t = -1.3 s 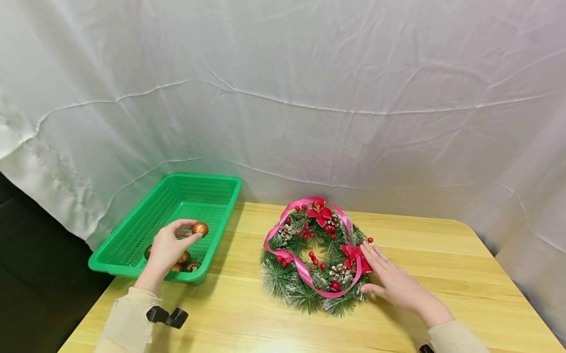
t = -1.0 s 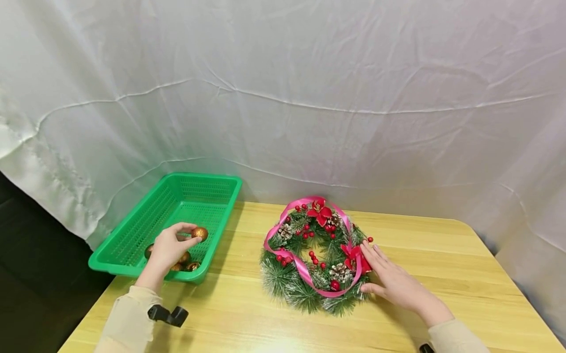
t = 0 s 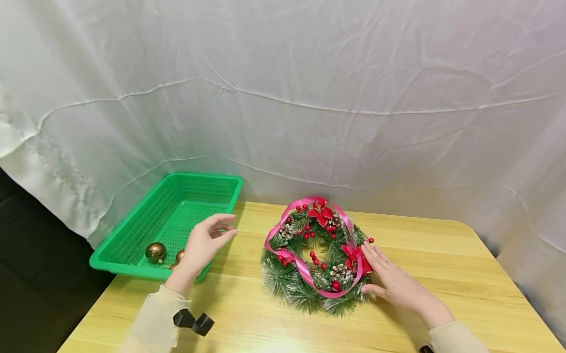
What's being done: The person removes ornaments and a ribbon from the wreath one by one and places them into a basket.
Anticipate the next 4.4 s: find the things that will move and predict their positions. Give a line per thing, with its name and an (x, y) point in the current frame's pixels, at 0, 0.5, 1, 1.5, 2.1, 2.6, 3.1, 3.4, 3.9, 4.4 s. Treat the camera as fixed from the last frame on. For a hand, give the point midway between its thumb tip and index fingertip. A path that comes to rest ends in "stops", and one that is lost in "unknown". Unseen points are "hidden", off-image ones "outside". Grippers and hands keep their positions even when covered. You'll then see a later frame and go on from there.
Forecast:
pink satin ribbon: (268, 245) (268, 245) (269, 243) (275, 244) (275, 244) (271, 244) (272, 246) (275, 242) (279, 231) (281, 230)
left hand: (238, 225) (268, 233) (273, 238) (277, 241) (280, 240) (275, 240) (273, 244) (275, 240) (276, 231) (274, 225)

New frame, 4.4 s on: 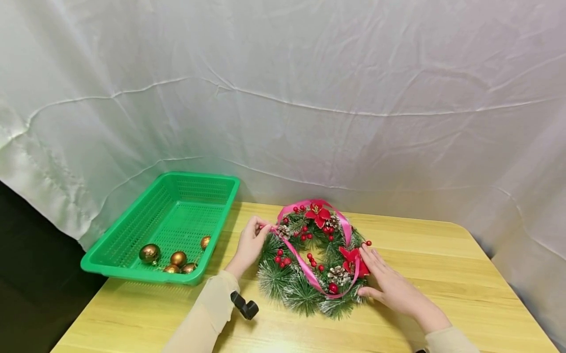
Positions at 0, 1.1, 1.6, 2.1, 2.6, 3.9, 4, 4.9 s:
pink satin ribbon: (278, 231) (280, 240) (281, 242) (281, 241) (280, 240) (277, 220) (278, 215) (226, 202)
left hand: (271, 227) (282, 236) (283, 238) (282, 239) (280, 237) (270, 210) (264, 202) (200, 187)

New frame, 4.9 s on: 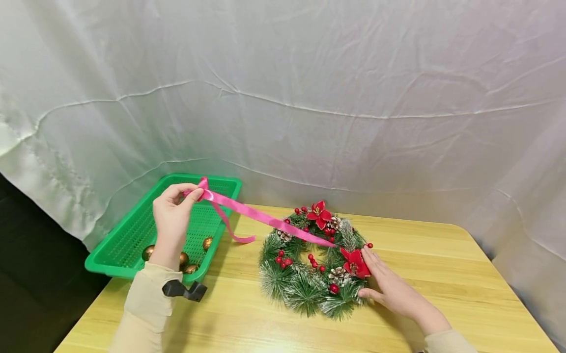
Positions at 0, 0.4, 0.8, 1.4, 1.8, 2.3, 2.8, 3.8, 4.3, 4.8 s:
pink satin ribbon: (228, 203) (196, 206) (175, 216) (144, 218) (129, 224) (177, 235) (179, 248) (190, 246) (180, 244) (179, 244)
left hand: (202, 188) (167, 192) (137, 202) (108, 201) (89, 205) (158, 220) (183, 223) (208, 243) (172, 235) (166, 244)

